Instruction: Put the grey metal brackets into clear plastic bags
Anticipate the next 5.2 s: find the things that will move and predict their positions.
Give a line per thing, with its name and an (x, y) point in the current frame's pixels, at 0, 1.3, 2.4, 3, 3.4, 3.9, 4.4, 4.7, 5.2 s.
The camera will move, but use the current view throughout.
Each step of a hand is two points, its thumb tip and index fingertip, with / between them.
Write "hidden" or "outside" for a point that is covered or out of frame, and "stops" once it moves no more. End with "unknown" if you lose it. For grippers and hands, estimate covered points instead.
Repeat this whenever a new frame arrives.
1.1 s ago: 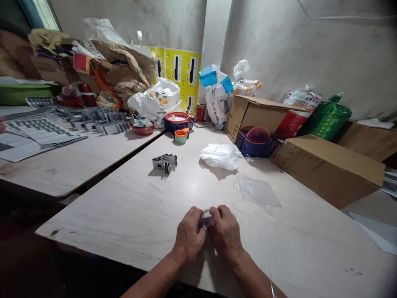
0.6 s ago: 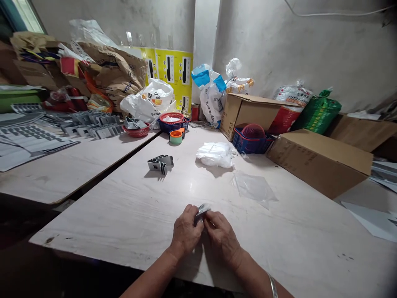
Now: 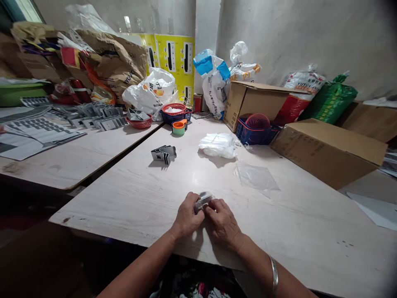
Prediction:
grey metal bracket in a clear bag: (203, 201) (184, 194) (147, 178) stops
grey metal bracket: (168, 151) (168, 151) (169, 151) (191, 156) (207, 159) (203, 159) stops
grey metal bracket: (164, 154) (164, 154) (166, 153) (188, 157) (204, 160) (198, 162) stops
clear plastic bag: (256, 177) (256, 177) (256, 177) (258, 175) (253, 174) (222, 183) (216, 189) (209, 192) (204, 188)
left hand: (199, 210)/(202, 204) (177, 193)/(183, 192) (173, 159)/(164, 147) (191, 163)/(188, 148) (213, 165)/(210, 155) (230, 201)/(223, 178) (221, 204)/(221, 197) (213, 201)/(208, 202) (209, 194)/(203, 199)
right hand: (209, 218)/(203, 210) (188, 203)/(191, 195) (194, 207)/(195, 202) (245, 169)/(243, 167) (247, 174)/(244, 177) (222, 174)/(224, 179) (218, 173)/(223, 177) (218, 179)/(219, 182) (218, 196)/(217, 198)

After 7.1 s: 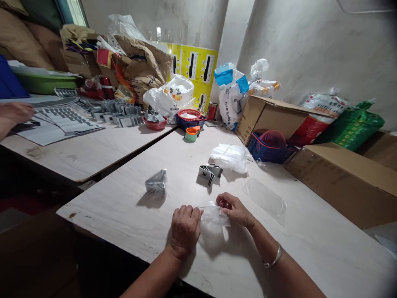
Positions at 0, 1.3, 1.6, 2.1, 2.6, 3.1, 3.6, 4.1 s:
grey metal bracket: (215, 171) hidden (234, 202) (226, 238) (231, 234) (215, 220) (211, 219) (220, 224)
clear plastic bag: (213, 219) (202, 204) (203, 207) (212, 212) (217, 221) (216, 219) (213, 219) (221, 225)
left hand: (201, 213)/(199, 218) (199, 209)/(199, 212) (201, 209)/(199, 213) (209, 220)/(211, 221) (225, 228)/(225, 234) (210, 218)/(205, 224) (207, 219)/(200, 226) (218, 225)/(213, 230)

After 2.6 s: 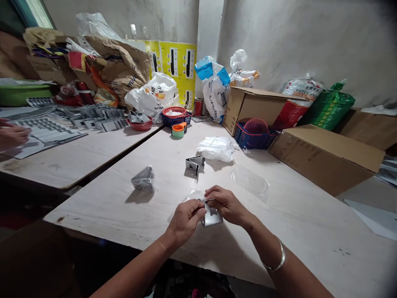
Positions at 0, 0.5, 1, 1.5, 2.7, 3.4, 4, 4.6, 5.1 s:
grey metal bracket: (212, 214) (197, 204) (194, 204) (203, 208) (201, 210) (194, 216) (196, 212) (192, 210) (170, 181)
clear plastic bag: (197, 204) (197, 203) (195, 203) (203, 208) (201, 207) (195, 212) (197, 210) (193, 209) (169, 181)
left hand: (205, 209)/(206, 214) (191, 203)/(188, 209) (190, 204)/(184, 212) (200, 209)/(196, 213) (195, 188)/(190, 193) (193, 185)/(190, 191) (192, 221)/(197, 222) (191, 220)/(196, 220) (136, 177)/(131, 171)
right hand: (210, 202)/(205, 206) (212, 201)/(213, 196) (209, 204)/(211, 209) (214, 207)/(206, 204) (214, 207)/(215, 207) (211, 216)/(207, 220) (203, 217)/(197, 216) (199, 206)/(192, 203) (174, 181)/(173, 175)

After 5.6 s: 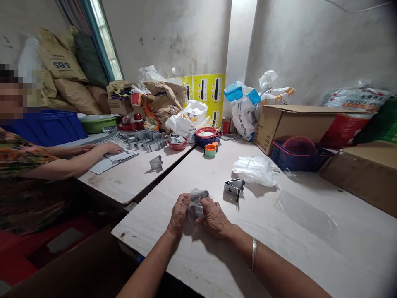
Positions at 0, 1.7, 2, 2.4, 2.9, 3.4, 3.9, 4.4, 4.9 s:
grey metal bracket in a clear bag: (194, 207) (201, 201) stops
clear plastic bag: (306, 215) (308, 211) (289, 205) (352, 252) (325, 245) (279, 222) (275, 217) (277, 210) (273, 205)
right hand: (198, 219)/(197, 202) (300, 214)/(296, 214) (289, 212)/(289, 217) (290, 214)/(288, 217) (354, 206)/(331, 207) (287, 225)/(284, 217) (289, 221)/(285, 214) (292, 219)/(291, 223) (288, 221)/(291, 226)

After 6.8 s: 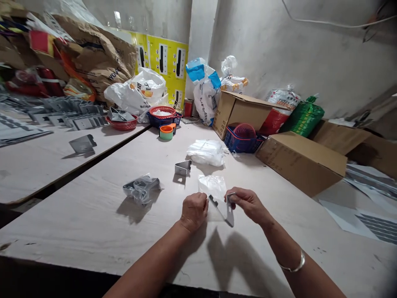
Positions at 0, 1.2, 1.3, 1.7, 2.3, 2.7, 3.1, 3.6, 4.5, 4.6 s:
grey metal bracket: (223, 209) (217, 203) (215, 201) (211, 202) (215, 208) (219, 210) (212, 219) (209, 221) (205, 217) (205, 215)
clear plastic bag: (212, 191) (216, 200) (214, 198) (211, 200) (214, 207) (218, 209) (213, 217) (210, 218) (204, 217) (204, 215)
left hand: (205, 200)/(205, 204) (216, 205)/(209, 209) (213, 204)/(206, 207) (209, 207)/(202, 211) (208, 206)/(204, 211) (213, 203)/(210, 210) (207, 203)/(205, 208) (208, 201)/(206, 207) (205, 233)/(208, 228) (204, 232)/(207, 228)
right hand: (232, 196)/(226, 199) (227, 204)/(229, 193) (227, 211)/(232, 199) (225, 212)/(229, 215) (225, 208)/(221, 207) (225, 214)/(220, 213) (223, 215)/(221, 214) (225, 221)/(225, 222) (213, 238)/(206, 234) (213, 233)/(208, 232)

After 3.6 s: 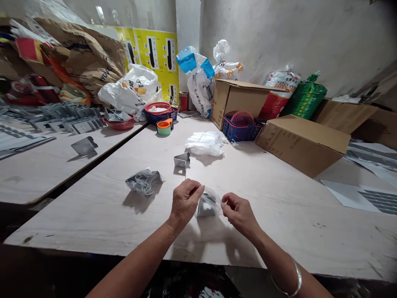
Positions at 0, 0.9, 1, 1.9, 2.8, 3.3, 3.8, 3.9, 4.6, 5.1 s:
grey metal bracket: (207, 205) (204, 202) (204, 201) (170, 185) (149, 181) (150, 175) stops
clear plastic bag: (208, 203) (203, 202) (203, 201) (169, 185) (149, 181) (150, 175) stops
whitish stack of plastic bags: (205, 143) (205, 143) (205, 143) (205, 143) (205, 143) (205, 143) (200, 143) (200, 142) (200, 141) (210, 152)
left hand: (203, 187)/(203, 192) (204, 217)/(207, 212) (204, 216)/(206, 212) (141, 180)/(136, 172) (141, 180)/(139, 182) (140, 174)/(126, 171) (134, 174)/(118, 170) (133, 174)/(118, 170) (133, 172)/(124, 172) (134, 172)/(125, 172)
right hand: (222, 205)/(223, 206) (212, 220)/(206, 218) (212, 216)/(208, 216) (179, 189)/(179, 189) (148, 201)/(143, 186) (169, 172)/(168, 165) (199, 144)/(202, 141) (201, 145)/(203, 144) (206, 151)/(199, 142) (219, 159)/(212, 153)

